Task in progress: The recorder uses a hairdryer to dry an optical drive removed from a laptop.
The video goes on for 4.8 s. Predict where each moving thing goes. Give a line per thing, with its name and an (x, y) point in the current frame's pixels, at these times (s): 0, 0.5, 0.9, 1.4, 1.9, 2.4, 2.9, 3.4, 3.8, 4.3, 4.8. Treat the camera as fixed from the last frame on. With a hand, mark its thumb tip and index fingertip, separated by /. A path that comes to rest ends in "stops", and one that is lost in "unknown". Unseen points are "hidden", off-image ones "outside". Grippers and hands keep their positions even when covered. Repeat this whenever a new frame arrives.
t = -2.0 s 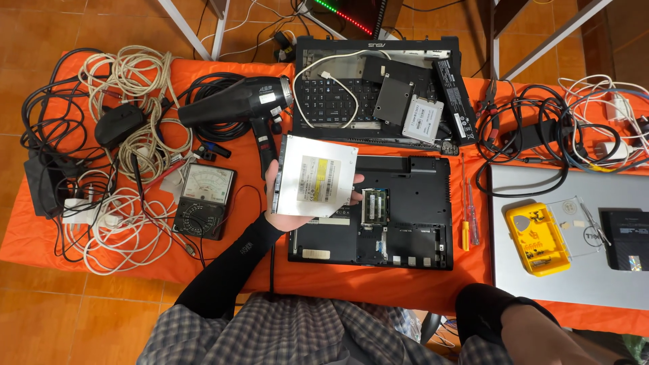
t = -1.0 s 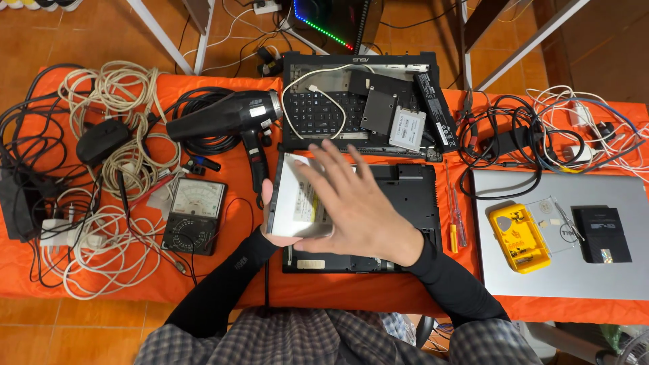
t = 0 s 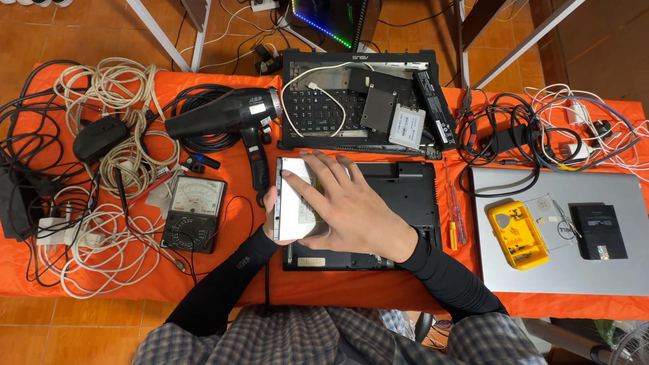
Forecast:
slim optical drive: (302, 200) (302, 198) (303, 197) (300, 196) (287, 191) (306, 177) (295, 174) (298, 174) (335, 170) (344, 162) (342, 174)
silver metal drive cover plate: (309, 200) (309, 198) (310, 198) (309, 197) (319, 192) (497, 115) (404, 131) (325, 120) stops
left hand: (268, 183)/(313, 174) (268, 183)/(311, 173) (269, 182)/(307, 172) (269, 181)/(307, 173) (263, 174)/(310, 166) (262, 162)/(333, 154) (248, 162)/(318, 145) (251, 161)/(317, 144) (298, 175)/(300, 148) (320, 184)/(323, 155) (321, 192)/(319, 163)
right hand: (304, 247)/(289, 174) (306, 243)/(287, 172) (303, 240)/(286, 171) (307, 241)/(289, 169) (316, 239)/(302, 161) (553, 128)/(482, 70) (442, 124)/(427, 117) (367, 135)/(357, 131) (369, 175)/(356, 178) (377, 177)/(364, 172) (377, 180)/(366, 165)

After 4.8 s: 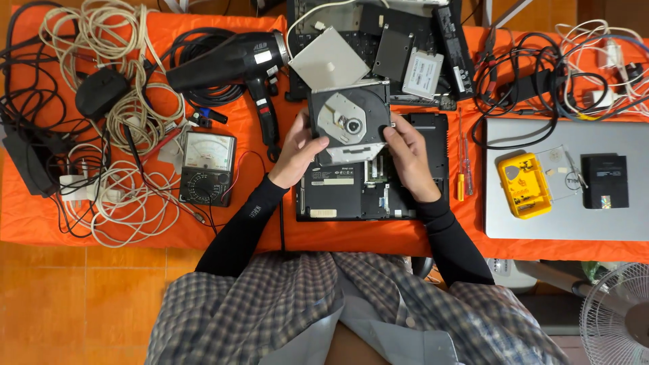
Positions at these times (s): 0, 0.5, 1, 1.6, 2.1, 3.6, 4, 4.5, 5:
slim optical drive: (350, 124) (347, 125) (348, 126) (340, 114) (338, 114) (344, 112) (338, 112) (333, 116) (285, 69)
left hand: (327, 143)/(324, 111) (333, 139)/(327, 116) (340, 139)/(337, 109) (334, 128)/(329, 98) (332, 131)/(328, 99) (328, 145)/(326, 105) (332, 136)/(328, 100) (330, 129)/(321, 102) (274, 98)/(268, 72)
right hand: (388, 130)/(376, 113) (376, 135)/(368, 125) (377, 136)/(368, 129) (368, 142)/(358, 133) (367, 141)/(358, 135) (375, 133)/(362, 123) (371, 135)/(360, 126) (364, 138)/(354, 130) (370, 109)/(360, 96)

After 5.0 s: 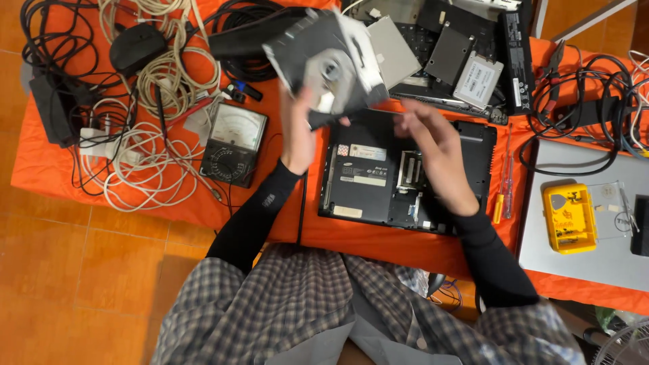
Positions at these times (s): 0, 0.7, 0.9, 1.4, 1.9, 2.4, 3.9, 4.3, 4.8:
slim optical drive: (327, 67) (197, 46) (217, 42) (287, 51) (307, 72) (306, 67) (321, 78) (334, 84) (345, 94)
black hairdryer: (248, 38) (294, 16) (355, 5) (451, 113) (456, 143) (455, 141) (461, 136) (482, 135) (486, 138)
left hand: (311, 95)/(307, 67) (198, 83)/(192, 60) (214, 83)/(203, 65) (292, 74)/(260, 47) (318, 94)/(306, 72) (320, 106)/(305, 73) (319, 115)/(332, 93) (333, 124)/(346, 107) (343, 131)/(349, 115)
right hand: (410, 121)/(400, 105) (302, 63)/(317, 46) (350, 68)/(359, 53) (445, 146)/(439, 137) (420, 165)/(417, 161) (414, 165)/(411, 170) (419, 160)/(417, 164) (432, 157)/(428, 166) (433, 159)/(428, 165)

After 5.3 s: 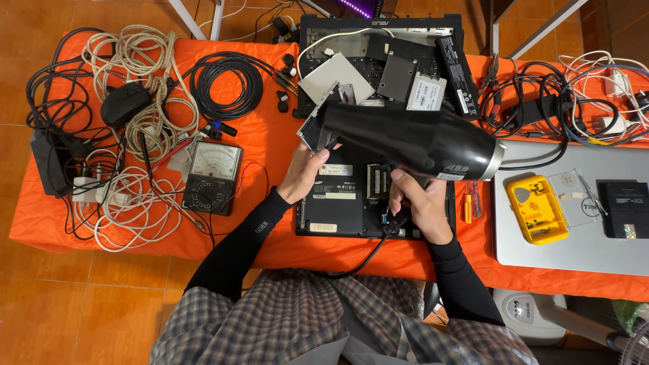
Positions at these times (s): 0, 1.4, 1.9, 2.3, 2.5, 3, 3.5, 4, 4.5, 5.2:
slim optical drive: (320, 122) (305, 107) (309, 109) (311, 113) (310, 111) (306, 114) (314, 119) (316, 122) stops
black hairdryer: (421, 143) (401, 139) (414, 136) (418, 137) (416, 137) (420, 135) (430, 132) stops
left hand: (326, 151)/(327, 144) (299, 142)/(297, 158) (307, 143)/(328, 140) (311, 146)/(332, 142) (308, 146)/(330, 142) (301, 147)/(323, 136) (309, 152)/(328, 140) (314, 153)/(334, 148) (317, 155)/(334, 148) (324, 169)/(327, 146)
right hand: (398, 173)/(396, 179) (383, 173)/(382, 174) (393, 168)/(392, 171) (397, 169)/(396, 172) (397, 169)/(396, 171) (398, 167)/(396, 168) (406, 163)/(404, 163) stops

